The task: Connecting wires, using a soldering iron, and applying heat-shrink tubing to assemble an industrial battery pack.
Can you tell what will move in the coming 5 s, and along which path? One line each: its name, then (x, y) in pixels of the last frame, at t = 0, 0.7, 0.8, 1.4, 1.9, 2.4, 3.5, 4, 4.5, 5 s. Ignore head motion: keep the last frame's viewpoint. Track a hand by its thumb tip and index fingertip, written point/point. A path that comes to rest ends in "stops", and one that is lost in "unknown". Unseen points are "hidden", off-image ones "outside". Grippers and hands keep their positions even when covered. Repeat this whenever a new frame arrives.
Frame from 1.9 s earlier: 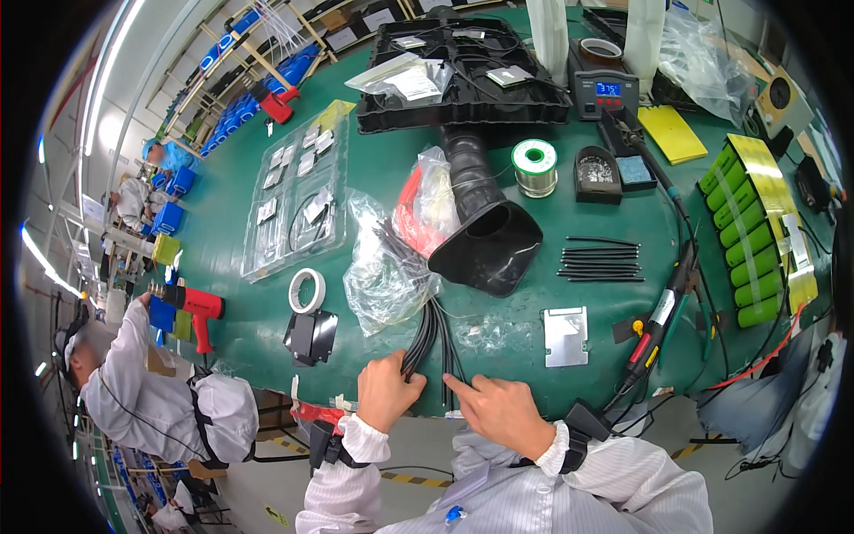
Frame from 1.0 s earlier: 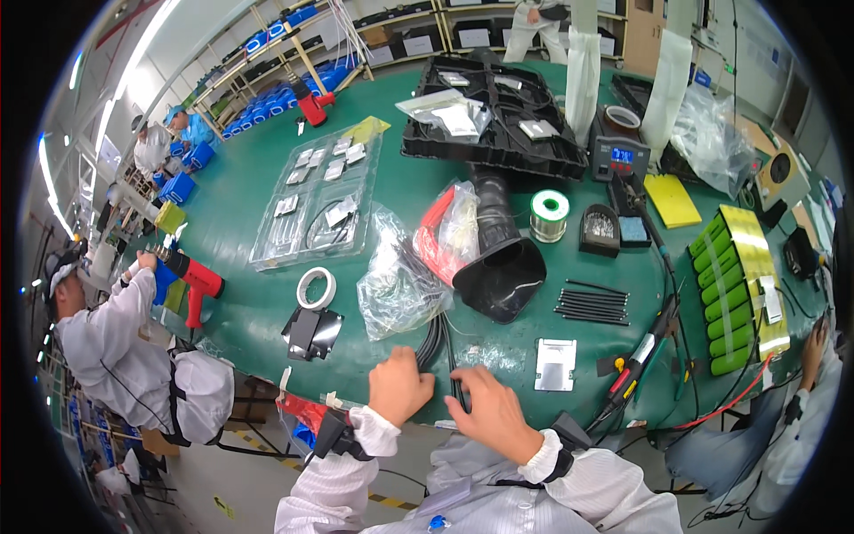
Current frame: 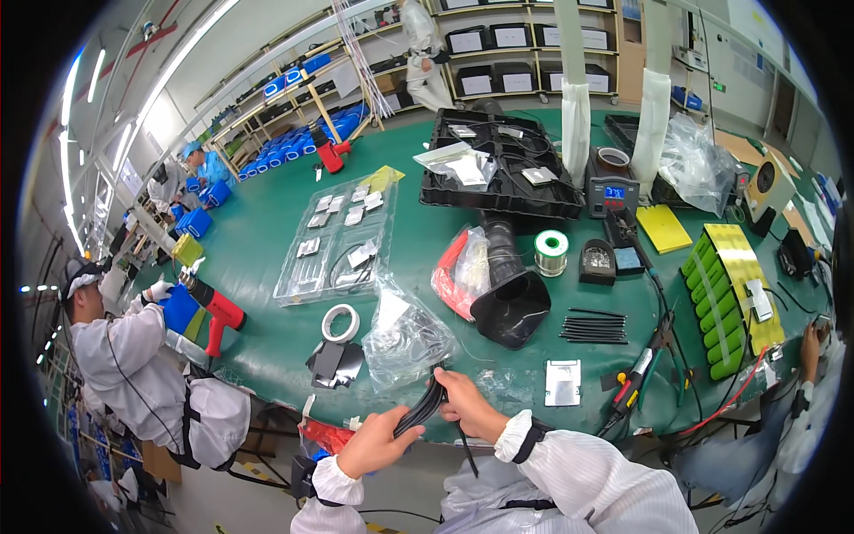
bundle of long black wires: (428, 402) (407, 383) (408, 385) (359, 440) (336, 113) (420, 80) (496, 431) (604, 404) (475, 403) (422, 387)
clear plastic bag for black wires: (406, 339) (407, 335) (410, 334) (389, 337) (390, 337) (399, 334) (390, 304) (392, 311) (358, 110) (461, 117)
few loose black wires: (463, 441) (469, 434) (463, 432) (438, 415) (440, 426) (447, 437) (440, 368) (438, 382) (403, 200) (442, 208)
left hand: (421, 430)/(408, 429) (387, 408)/(385, 409) (392, 411)/(389, 412) (311, 487)/(315, 479) (302, 136)/(296, 152) (398, 91)/(388, 110) (439, 509)/(448, 486) (419, 341)/(434, 324) (357, 144)/(362, 133) (433, 106)/(430, 100)
right hand: (436, 370)/(428, 384) (433, 372)/(431, 374) (435, 370)/(432, 369) (433, 342)/(433, 350) (431, 358)/(434, 334) (431, 375)/(432, 354) (468, 447)/(438, 430) (557, 461)/(538, 444) (482, 452)/(478, 440) (432, 419)/(433, 405)

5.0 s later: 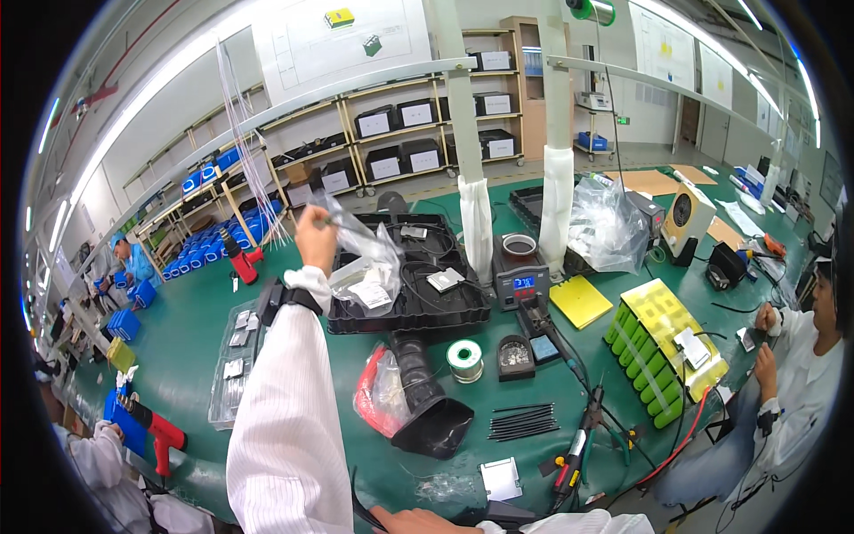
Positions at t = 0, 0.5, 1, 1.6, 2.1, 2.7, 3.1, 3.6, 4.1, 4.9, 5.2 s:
bundle of long black wires: (363, 511) (358, 506) (367, 512) (370, 512) (369, 505) (357, 494) (355, 502) (338, 460) stops
clear plastic bag for black wires: (358, 234) (372, 272) (377, 275) (382, 266) (284, 256) (326, 325) (333, 335) stops
few loose black wires: (347, 336) (373, 327) (378, 324) (382, 326) (302, 338) (338, 385) stops
flat clear bag with white label: (366, 286) (366, 286) (371, 283) (377, 280) (275, 271) (344, 340) (350, 335) stops
bundle of red wires: (367, 399) (367, 399) (367, 399) (367, 399) (367, 399) (367, 399) (371, 397) (285, 412) outside outside outside
labelled clear bag for red wires: (388, 390) (388, 390) (388, 390) (388, 390) (388, 390) (388, 390) (386, 391) (331, 410) outside outside outside
left hand: (330, 225)/(326, 219) (359, 314)/(352, 272) (361, 298)/(367, 278) (363, 296)/(367, 290) (260, 293)/(260, 284) (338, 359)/(350, 334) (382, 399)/(357, 400) (293, 394)/(297, 395) outside/(334, 531) outside outside
right hand: outside/(380, 521) (391, 532)/(385, 513) (395, 530)/(394, 515) (395, 533)/(390, 516) (394, 528)/(394, 515) (386, 513)/(384, 491) (387, 528)/(366, 498) outside/(389, 517) outside/(426, 524) outside/(455, 518) outside

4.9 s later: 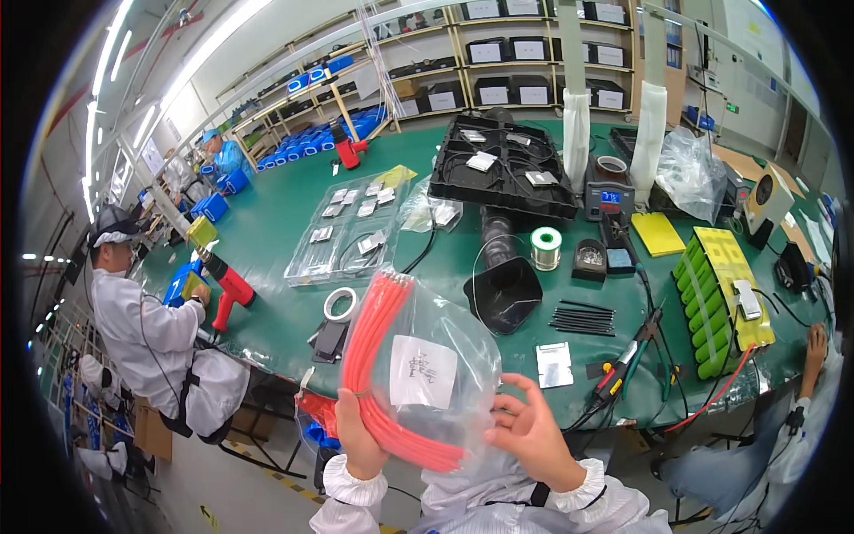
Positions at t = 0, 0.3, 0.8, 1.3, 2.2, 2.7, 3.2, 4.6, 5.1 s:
bundle of red wires: (360, 390) (351, 388) (346, 379) (374, 387) (392, 395) (420, 372) (419, 351) (435, 394) (430, 396)
labelled clear bag for red wires: (424, 374) (418, 372) (405, 361) (430, 371) (428, 396) (444, 377) (440, 366) (445, 370) (447, 370)
left hand: (330, 391)/(374, 399) (327, 386)/(359, 380) (319, 371)/(350, 367) (341, 386)/(381, 383) (357, 387)/(370, 402) (414, 422)/(412, 410) (403, 423)/(402, 426) (398, 438)/(394, 435) (409, 435)/(434, 433)
right hand: (489, 428)/(500, 383) (507, 429)/(513, 406) (498, 428)/(488, 411) (481, 460)/(464, 423) (453, 485)/(453, 468) (426, 456)/(433, 448) (403, 438)/(408, 430) (459, 455)/(446, 433) (452, 454)/(448, 439)

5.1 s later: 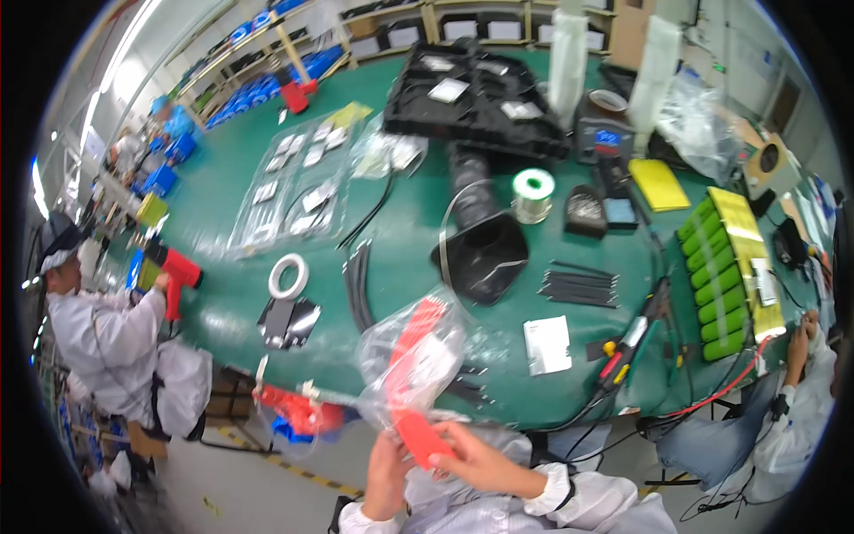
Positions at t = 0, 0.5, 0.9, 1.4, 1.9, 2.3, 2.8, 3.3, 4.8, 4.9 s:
bundle of red wires: (399, 387) (353, 419) (284, 259) (339, 179) (374, 399) (401, 389) stops
labelled clear bag for red wires: (415, 355) (375, 359) (335, 148) (376, 101) (381, 338) (407, 335) stops
left hand: (380, 437)/(408, 427) (357, 434)/(363, 418) (291, 273)/(312, 231) (339, 152)/(352, 160) (380, 401)/(387, 391) (418, 442)/(412, 423) (404, 447)/(408, 435) (415, 447)/(422, 440) (405, 432)/(417, 447) (410, 430)/(421, 442)
right hand: (431, 455)/(424, 434) (409, 493)/(392, 466) (497, 479)/(473, 446) (563, 463)/(552, 436) (456, 453)/(447, 426) (433, 441)/(432, 415) (432, 452)/(433, 411) (429, 454)/(433, 414) (439, 449)/(432, 413) (438, 449)/(432, 413)

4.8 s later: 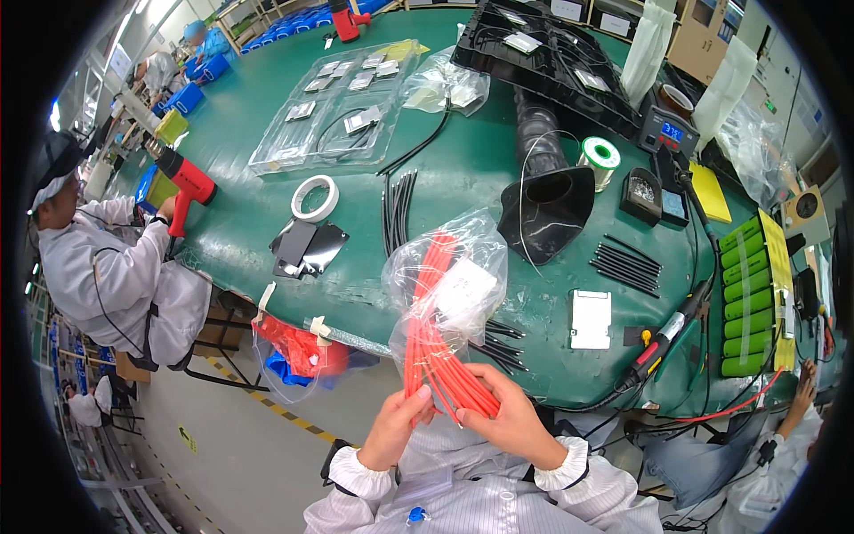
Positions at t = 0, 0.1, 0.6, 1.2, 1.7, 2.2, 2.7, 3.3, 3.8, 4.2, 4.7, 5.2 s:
left hand: (422, 389)/(431, 408) (427, 388)/(436, 403) (438, 390)/(442, 400) (441, 391)/(438, 402) (449, 393)/(448, 399) (434, 386)/(432, 399) (435, 385)/(440, 392) (441, 387)/(442, 390) (438, 382)/(437, 394) (442, 390)/(445, 386) (443, 390)/(445, 392) (453, 392)/(454, 390)
right hand: (458, 413)/(456, 372) (457, 414)/(456, 372) (461, 411)/(457, 372) (466, 408)/(459, 370) (471, 407)/(458, 367) (468, 406)/(455, 370) (470, 405)/(455, 370) (468, 407)/(457, 371) (468, 404)/(457, 371) (470, 399)/(457, 375) stops

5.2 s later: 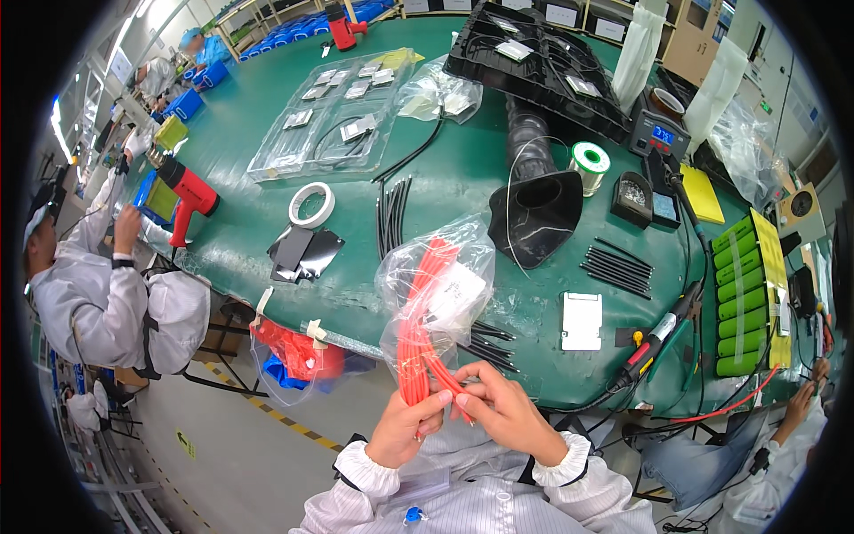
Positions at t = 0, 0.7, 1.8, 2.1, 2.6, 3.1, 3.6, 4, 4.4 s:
bundle of red wires: (414, 339) (412, 339) (411, 361) (412, 370) (386, 373) (385, 391) (368, 461) (128, 223) (394, 109)
labelled clear bag for red wires: (436, 287) (435, 287) (432, 304) (434, 306) (395, 269) (403, 283) (401, 243) (455, 351) (561, 371)
left hand: (445, 394)/(447, 392) (431, 391)/(435, 393) (413, 413)/(429, 435) (425, 446)/(429, 457) (411, 449)/(416, 465) (393, 440)/(400, 461) outside (115, 353)/(138, 369) (403, 156)/(391, 160)
right hand: (462, 399)/(459, 380) (463, 400)/(456, 382) (436, 389)/(430, 350) (420, 413)/(414, 367) (387, 332)/(391, 324) (406, 345)/(419, 326) (416, 265)/(417, 267) (487, 405)/(487, 407) (573, 416)/(572, 406)

